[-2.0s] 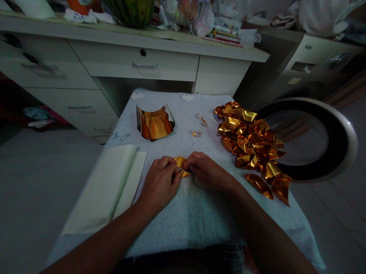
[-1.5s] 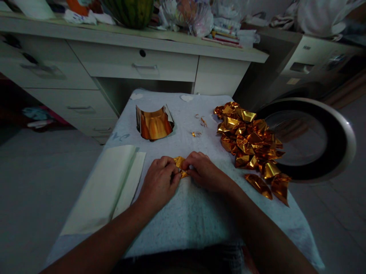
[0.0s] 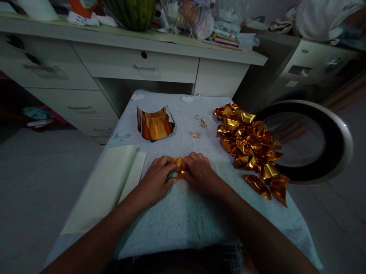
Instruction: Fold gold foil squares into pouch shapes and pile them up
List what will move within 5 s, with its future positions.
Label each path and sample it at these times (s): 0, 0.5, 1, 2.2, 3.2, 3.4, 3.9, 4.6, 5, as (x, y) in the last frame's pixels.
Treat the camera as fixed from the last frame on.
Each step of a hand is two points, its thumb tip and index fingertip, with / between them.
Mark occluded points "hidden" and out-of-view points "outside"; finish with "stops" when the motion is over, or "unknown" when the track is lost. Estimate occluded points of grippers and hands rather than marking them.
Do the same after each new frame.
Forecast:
left hand: (173, 178)/(180, 174) (173, 180)/(181, 174) (177, 180)/(181, 174) (178, 174)/(179, 175) (175, 176)/(178, 177) (175, 174)/(177, 176) (175, 172)/(171, 176) (173, 171)/(171, 175) (173, 171)/(181, 171)
right hand: (182, 174)/(183, 170) (192, 175)/(184, 172) (186, 175)/(184, 173) (184, 175)/(185, 173) (191, 174)/(188, 176) (190, 173)/(188, 174) (192, 170)/(190, 168) stops

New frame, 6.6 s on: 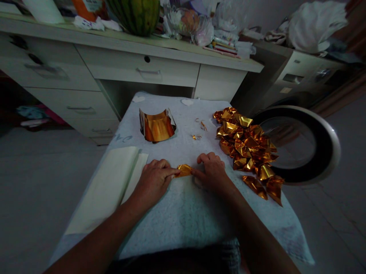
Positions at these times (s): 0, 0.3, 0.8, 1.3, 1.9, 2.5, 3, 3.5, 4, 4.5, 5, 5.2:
left hand: (172, 174)/(181, 172) (171, 174)/(181, 172) (176, 179)/(181, 172) (175, 172)/(184, 168) (175, 170)/(180, 171) (173, 172)/(178, 169) (170, 173)/(172, 176) (175, 170)/(176, 168) (176, 173)/(176, 173) (179, 177)/(174, 178) (176, 174)/(178, 174) (174, 174)/(179, 173)
right hand: (193, 170)/(197, 163) (197, 170)/(197, 165) (191, 174)/(189, 171) (189, 169)/(188, 170) (191, 171)/(187, 171) (190, 170)/(187, 166) (193, 173)/(187, 170) (197, 170)/(195, 167) (199, 173)/(198, 171) (198, 178)/(197, 175) (196, 173)/(197, 170) (196, 166)/(196, 169)

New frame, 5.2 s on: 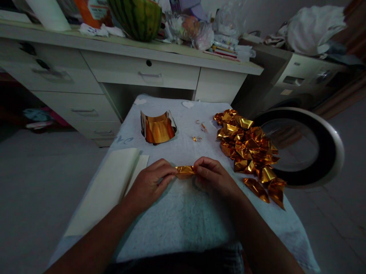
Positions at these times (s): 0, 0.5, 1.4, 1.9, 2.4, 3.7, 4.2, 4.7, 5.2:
left hand: (174, 176)/(179, 175) (178, 181)/(181, 179) (172, 169)/(174, 167) (173, 169)/(175, 168) (172, 168)/(175, 167) (174, 168)/(179, 168) (175, 169)/(181, 168) (175, 169)/(181, 169) (173, 166)/(179, 163)
right hand: (196, 168)/(196, 171) (192, 167)/(194, 168) (186, 172)/(185, 171) (188, 168)/(183, 169) (188, 169)/(183, 168) (188, 170)/(183, 168) (189, 168)/(185, 168) (188, 170)/(184, 170) (190, 169)/(186, 166)

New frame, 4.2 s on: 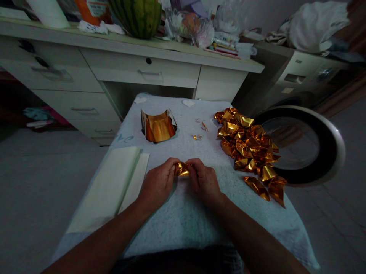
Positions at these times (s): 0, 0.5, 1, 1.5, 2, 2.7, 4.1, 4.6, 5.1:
right hand: (189, 167)/(185, 166) (189, 168)/(184, 168) (190, 167)/(187, 164) (192, 169)/(186, 165) (192, 169)/(187, 166) (191, 171)/(187, 168) (191, 169)/(186, 167) (190, 169)/(186, 166) (185, 176)/(184, 163)

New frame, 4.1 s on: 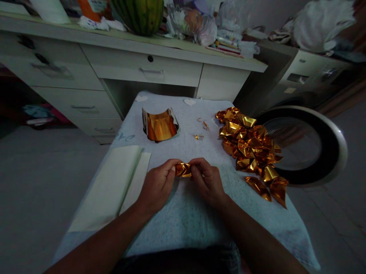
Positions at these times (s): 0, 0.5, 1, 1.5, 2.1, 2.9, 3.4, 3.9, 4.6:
folded gold foil pouch: (183, 170) (183, 169) (184, 170) (182, 169) (228, 145) (287, 147) hidden hidden hidden
left hand: (176, 167)/(183, 165) (176, 167)/(183, 162) (173, 168)/(182, 165) (173, 166)/(181, 163) (181, 170)/(183, 161) (183, 174)/(185, 166) (182, 173)/(185, 170) (173, 163)/(176, 163) (173, 162)/(175, 162)
right hand: (193, 168)/(188, 167) (192, 169)/(188, 166) (187, 176)/(186, 163) (189, 172)/(188, 165) (235, 154)/(236, 153) (265, 152)/(278, 142) (222, 153)/(219, 148) (176, 140)/(178, 141) (180, 135)/(179, 136)

